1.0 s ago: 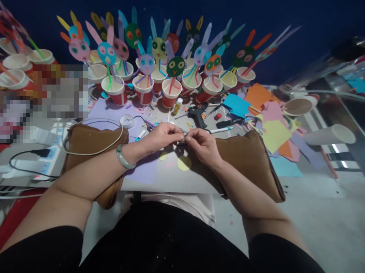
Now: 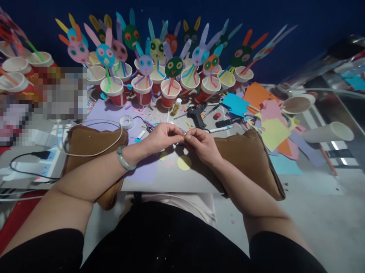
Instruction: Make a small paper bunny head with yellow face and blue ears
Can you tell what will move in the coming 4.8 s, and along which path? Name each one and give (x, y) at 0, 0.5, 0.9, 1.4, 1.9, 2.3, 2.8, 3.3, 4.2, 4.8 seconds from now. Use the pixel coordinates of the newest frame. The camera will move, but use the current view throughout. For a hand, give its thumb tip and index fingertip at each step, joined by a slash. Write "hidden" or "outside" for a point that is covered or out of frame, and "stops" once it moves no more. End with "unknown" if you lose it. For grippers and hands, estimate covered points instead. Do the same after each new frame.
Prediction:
right hand: (184, 134)/(187, 140) (183, 137)/(186, 137) (181, 137)/(186, 141) (182, 137)/(187, 141) (184, 137)/(188, 140) (185, 137)/(188, 140) (184, 137)/(188, 141) (185, 137)/(189, 140) (185, 136)/(188, 139) (192, 129)/(189, 137)

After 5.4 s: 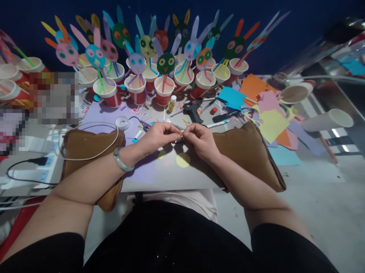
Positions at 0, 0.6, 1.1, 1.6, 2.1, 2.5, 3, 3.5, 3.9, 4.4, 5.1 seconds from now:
small orange paper piece: (181, 133) (182, 133) (180, 133) (182, 134) (181, 133) (178, 129) (176, 127) (172, 117) (175, 124) (175, 127) (176, 129)
black-handled scissors: hidden hidden hidden hidden (184, 136) (184, 136) (193, 134) (208, 128) (199, 134) stops
left hand: (183, 137)/(181, 136) (182, 135)/(179, 138) (179, 133)/(180, 138) (183, 135)/(179, 137) (182, 134)/(178, 137) (178, 130)/(174, 132) (176, 128)/(173, 129) (174, 121)/(169, 122) (176, 126)/(173, 126) (176, 131)/(174, 130) (176, 132)/(174, 132)
right hand: (181, 132)/(186, 135) (183, 129)/(187, 137) (180, 132)/(185, 136) (180, 132)/(185, 136) (191, 120)/(188, 132) (208, 114)/(212, 119) (198, 139)/(200, 132) (208, 143)/(218, 132) (202, 146)/(214, 136) stops

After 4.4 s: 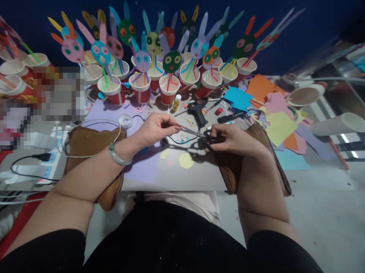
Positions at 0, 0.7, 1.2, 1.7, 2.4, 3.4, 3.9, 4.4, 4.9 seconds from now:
small orange paper piece: (180, 127) (180, 129) (180, 129) (179, 124) (179, 122) (187, 137) (186, 137) (186, 134) (186, 134)
black-handled scissors: (201, 136) (203, 136) (203, 135) (213, 125) (209, 125) (209, 121) (210, 121) (215, 118) (211, 119)
left hand: (180, 131)/(178, 130) (180, 132)/(178, 132) (181, 132)/(179, 132) (181, 125)/(177, 126) (179, 124)/(176, 126) (191, 139)/(183, 142) (189, 143)/(185, 141) (187, 135)/(183, 136) (187, 134)/(182, 135)
right hand: (204, 147)/(219, 139) (205, 145)/(220, 139) (206, 143)/(220, 138) (204, 137)/(220, 133) (200, 135)/(215, 134) (186, 136)/(196, 137) (186, 137)/(197, 137) (191, 128)/(200, 132) (188, 133)/(197, 135)

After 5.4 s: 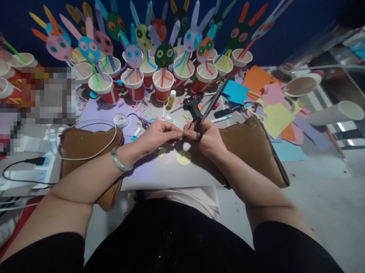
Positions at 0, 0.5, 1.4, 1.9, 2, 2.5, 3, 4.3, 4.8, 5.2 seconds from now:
small orange paper piece: (182, 133) (182, 136) (176, 123) (175, 126) (175, 126) (176, 128) (176, 123) (169, 123) (175, 128) (173, 129)
black-handled scissors: (205, 116) (204, 118) (198, 127) (196, 133) (197, 133) (197, 132) (218, 105) (250, 132) (251, 135) (251, 138)
left hand: (185, 135)/(180, 137) (185, 138)/(181, 137) (177, 126)/(174, 125) (177, 130)/(175, 128) (177, 130)/(175, 129) (177, 131)/(176, 130) (176, 124)/(173, 125) (169, 120)/(166, 123) (175, 129)/(173, 129) (175, 128)/(172, 131)
right hand: (182, 133)/(192, 132) (181, 133)/(193, 132) (195, 142)/(213, 133) (196, 144)/(213, 137) (196, 144)/(213, 137) (196, 145)/(214, 138) (204, 111)/(220, 117) (247, 142)/(260, 141) (220, 141)/(223, 140) (169, 130)/(177, 129)

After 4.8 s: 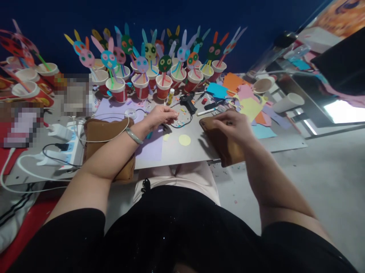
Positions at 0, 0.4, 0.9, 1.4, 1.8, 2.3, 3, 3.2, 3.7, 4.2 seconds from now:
left hand: (179, 115)/(177, 116) (178, 114)/(176, 117) (178, 115)/(178, 117) (174, 111)/(175, 111) (176, 118)/(178, 119) (178, 164)/(177, 161) (185, 166)/(175, 144) (183, 164)/(174, 142) (184, 168)/(170, 141) (189, 176)/(184, 149)
right hand: (212, 122)/(214, 121) (175, 114)/(180, 115) (175, 112)/(180, 116) (197, 117)/(205, 111) (191, 122)/(197, 118) (202, 117)/(200, 118) (183, 158)/(185, 143) stops

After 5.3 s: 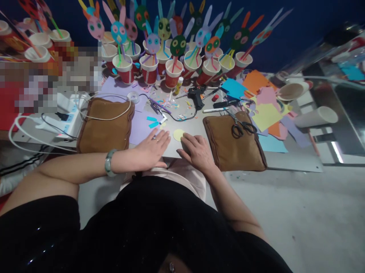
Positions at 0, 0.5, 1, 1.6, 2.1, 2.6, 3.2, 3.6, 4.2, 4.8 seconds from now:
yellow glue stick: (178, 86) (178, 86) (178, 86) (178, 86) (181, 83) (188, 80) (203, 119) (195, 127) (183, 128) (183, 123)
left hand: (166, 164)/(169, 138) (175, 166)/(182, 141) (175, 165)/(182, 142) (177, 164)/(186, 143) (178, 163)/(186, 144) (178, 164)/(187, 144) (175, 165)/(187, 147) (175, 165)/(186, 147) (178, 160)/(185, 147) (176, 164)/(185, 146)
right hand: (178, 150)/(180, 139) (182, 148)/(180, 139) (178, 132)/(176, 132) (180, 96)/(184, 89) (179, 87)/(183, 85) (182, 81)/(186, 83) (200, 119)/(201, 118) (190, 129)/(192, 126) (182, 132)/(180, 129) (180, 125)/(182, 124)

